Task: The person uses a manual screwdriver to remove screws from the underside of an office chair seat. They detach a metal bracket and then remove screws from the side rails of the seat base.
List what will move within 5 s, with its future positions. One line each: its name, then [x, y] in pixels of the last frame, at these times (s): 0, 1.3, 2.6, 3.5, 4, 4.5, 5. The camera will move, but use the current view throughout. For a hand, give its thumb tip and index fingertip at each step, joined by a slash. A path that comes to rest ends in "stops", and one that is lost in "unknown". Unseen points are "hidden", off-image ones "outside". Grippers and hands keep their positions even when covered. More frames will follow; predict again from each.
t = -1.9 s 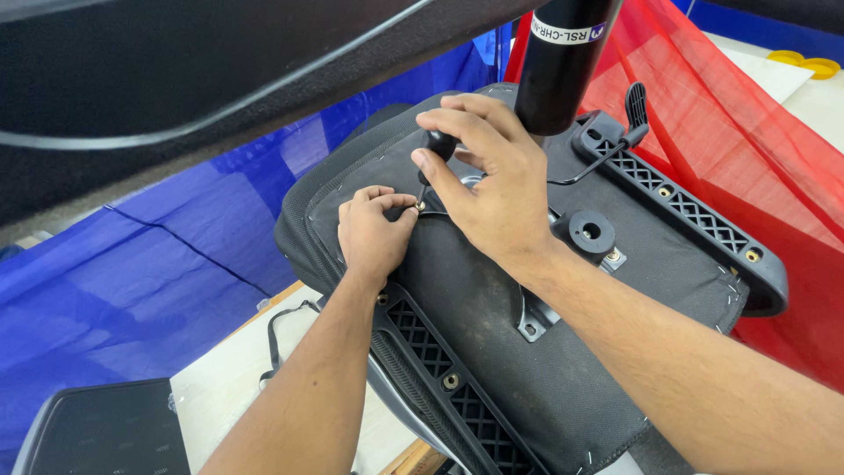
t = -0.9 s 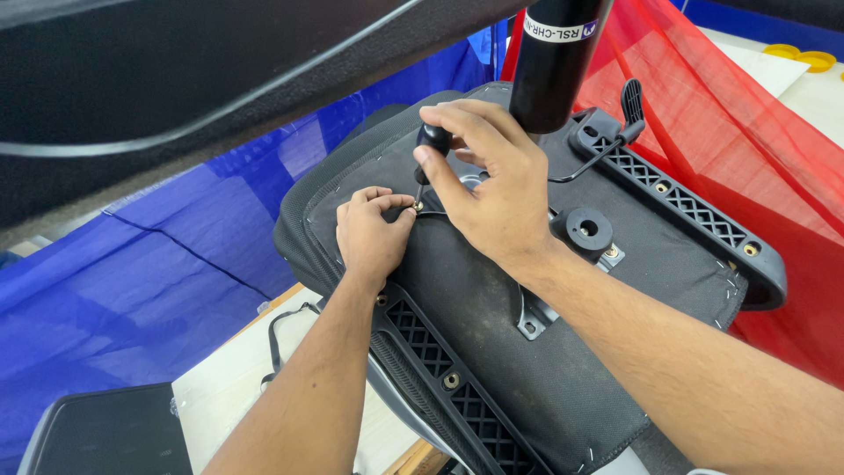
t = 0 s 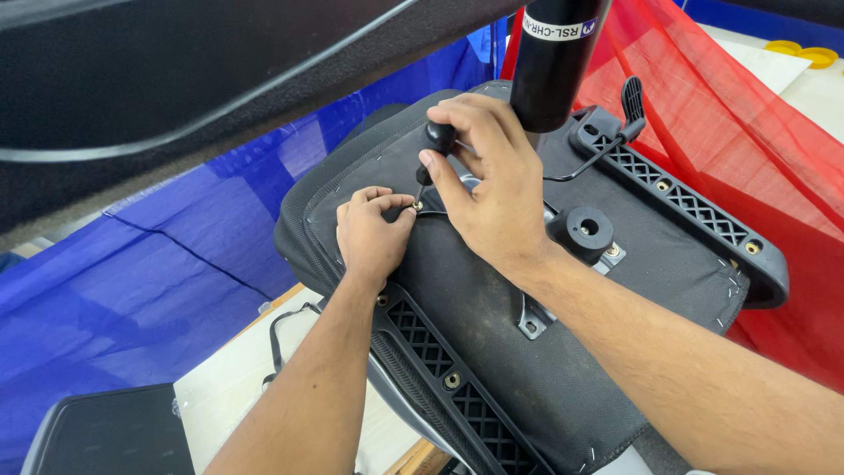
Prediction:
black-handled screwdriver: [431, 158] [439, 154] [441, 169] [445, 164] [434, 171] [430, 179] [426, 179]
right hand: [426, 153]/[430, 115] [445, 156]/[443, 103] [439, 165]/[439, 128] [456, 166]/[458, 116] [436, 169]/[437, 125] [428, 178]/[431, 132] [412, 180]/[421, 139]

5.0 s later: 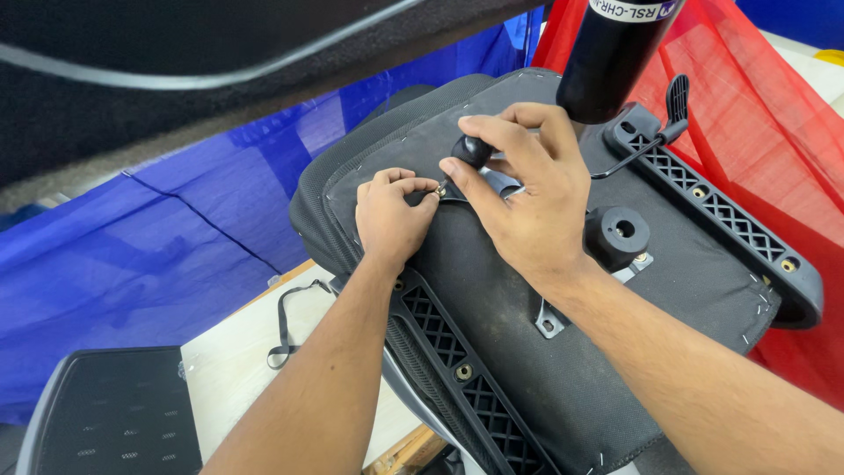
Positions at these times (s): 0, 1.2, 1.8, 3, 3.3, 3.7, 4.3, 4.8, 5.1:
right hand: [448, 159]/[463, 117] [451, 140]/[463, 111] [448, 145]/[447, 113] [459, 144]/[459, 105] [447, 155]/[456, 112] [462, 147]/[467, 109] [453, 153]/[462, 110] [466, 148]/[473, 102] [461, 149]/[469, 105]

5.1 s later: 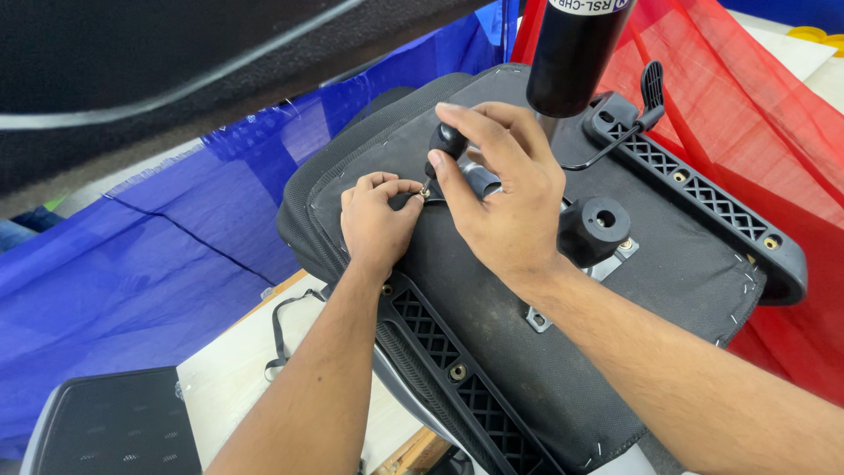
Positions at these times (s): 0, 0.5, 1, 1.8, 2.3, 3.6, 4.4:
black-handled screwdriver: [442, 150] [443, 149] [452, 149] [488, 166] [570, 178] [581, 223] [624, 205]
wheeled chair base with gas cylinder and metal bracket: [572, 57] [572, 57] [572, 57] [572, 57] [572, 57] [572, 58] [615, 52]
left hand: [421, 200]/[418, 191] [421, 199]/[419, 191] [421, 198]/[418, 190] [425, 195]/[421, 187] [423, 197]/[418, 196] [400, 186]/[394, 188] [491, 277]/[454, 244]
right hand: [438, 153]/[442, 108] [437, 147]/[444, 104] [440, 146]/[463, 103] [500, 151]/[522, 115] [521, 147]/[586, 119] [524, 120]/[536, 128] [548, 81]/[569, 91]

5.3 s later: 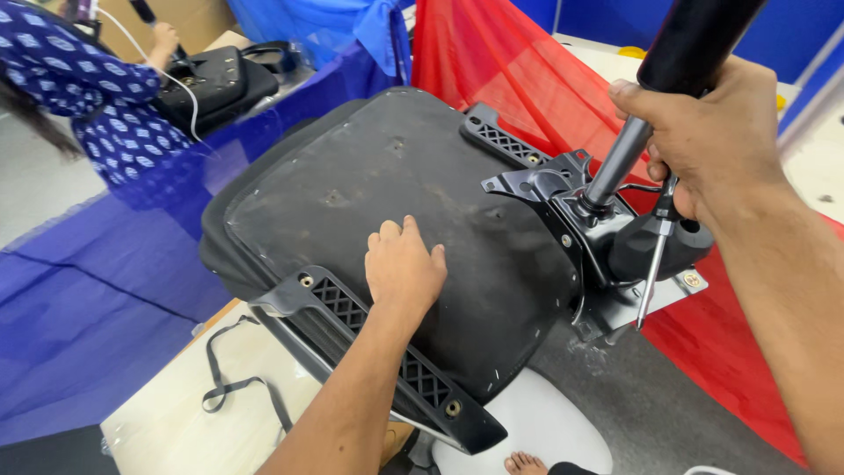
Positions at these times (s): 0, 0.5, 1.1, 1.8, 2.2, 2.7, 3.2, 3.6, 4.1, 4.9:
black-handled screwdriver: [667, 205] [811, 290] outside outside outside outside [814, 243] [799, 273] [827, 270] [759, 303]
wheeled chair base with gas cylinder and metal bracket: [691, 46] outside outside outside outside outside [806, 156] [772, 188] outside hidden
left hand: [439, 252]/[407, 225] [632, 183]/[589, 171] outside [744, 328]/[730, 325] [693, 331]/[704, 316] [692, 345]/[699, 318] [706, 330]/[698, 311] [719, 311]/[702, 299] outside/[821, 337] [789, 356]/[732, 320]
right hand: [619, 93]/[648, 108] [770, 167]/[785, 181] [825, 180]/[843, 189] outside outside outside [783, 187]/[796, 186] [775, 202]/[785, 201] [816, 200]/[821, 201] [736, 252]/[733, 245]

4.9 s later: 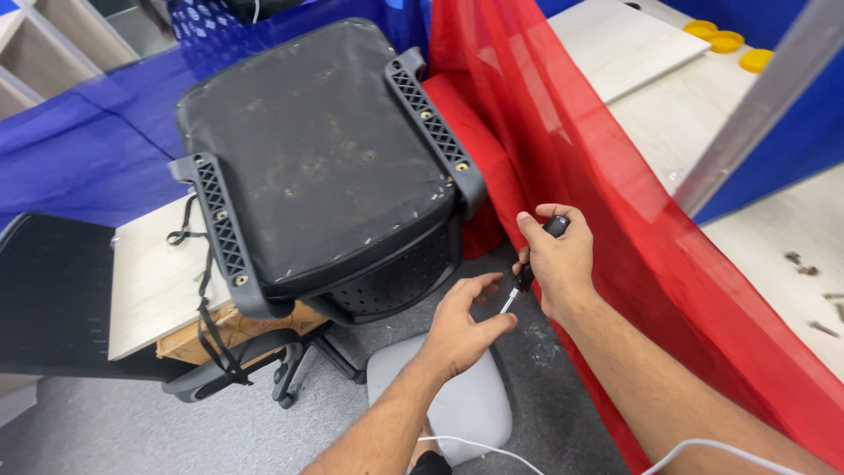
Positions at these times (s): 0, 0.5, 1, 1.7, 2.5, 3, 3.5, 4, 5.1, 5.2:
black-handled screwdriver: [529, 270] [417, 348] [388, 328] [412, 309] [458, 340] [446, 275] [436, 269] [430, 237] [473, 78] [489, 55]
black chair seat with armrests: [320, 158] [326, 162] [330, 151] [324, 145] [314, 147] [314, 154] [314, 146] [292, 134] [310, 140] [310, 140]
left hand: [512, 319]/[499, 278] [281, 249]/[199, 259] [251, 233]/[230, 255] [229, 221]/[217, 234] [248, 285]/[218, 281] [248, 285]/[247, 305] [243, 271]/[246, 291] [316, 243]/[342, 275] [334, 163]/[337, 158] [356, 149]/[356, 141]
right hand: [521, 214]/[539, 211] [366, 273]/[379, 317] [378, 236]/[376, 272] [360, 219]/[365, 265] [407, 279]/[420, 288] [428, 209]/[435, 216] [423, 180]/[422, 210] [415, 167]/[425, 176] [491, 48]/[525, 39] [511, 35]/[549, 19]

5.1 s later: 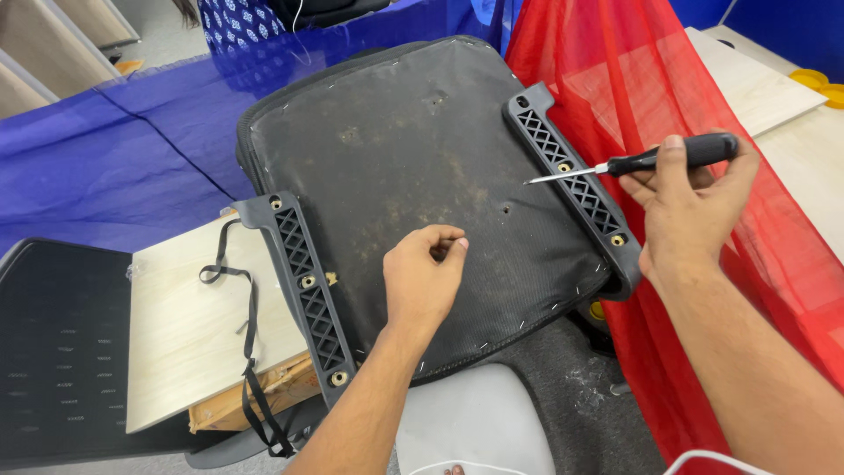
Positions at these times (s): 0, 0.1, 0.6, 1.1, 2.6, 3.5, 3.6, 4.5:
black-handled screwdriver: [633, 164] [662, 143] [640, 99] [652, 73] [642, 90] [633, 98] [639, 101] [645, 103]
left hand: [461, 242]/[460, 234] [489, 229]/[485, 218] [569, 165]/[561, 156] [573, 163]/[557, 153] [572, 170]/[557, 161] stops
right hand: [672, 138]/[713, 131] [706, 128]/[753, 114] [643, 75]/[690, 20] [633, 74]/outside [638, 73]/[656, 33] [636, 87]/[653, 47] [647, 84]/[657, 41] [657, 91]/[672, 41]

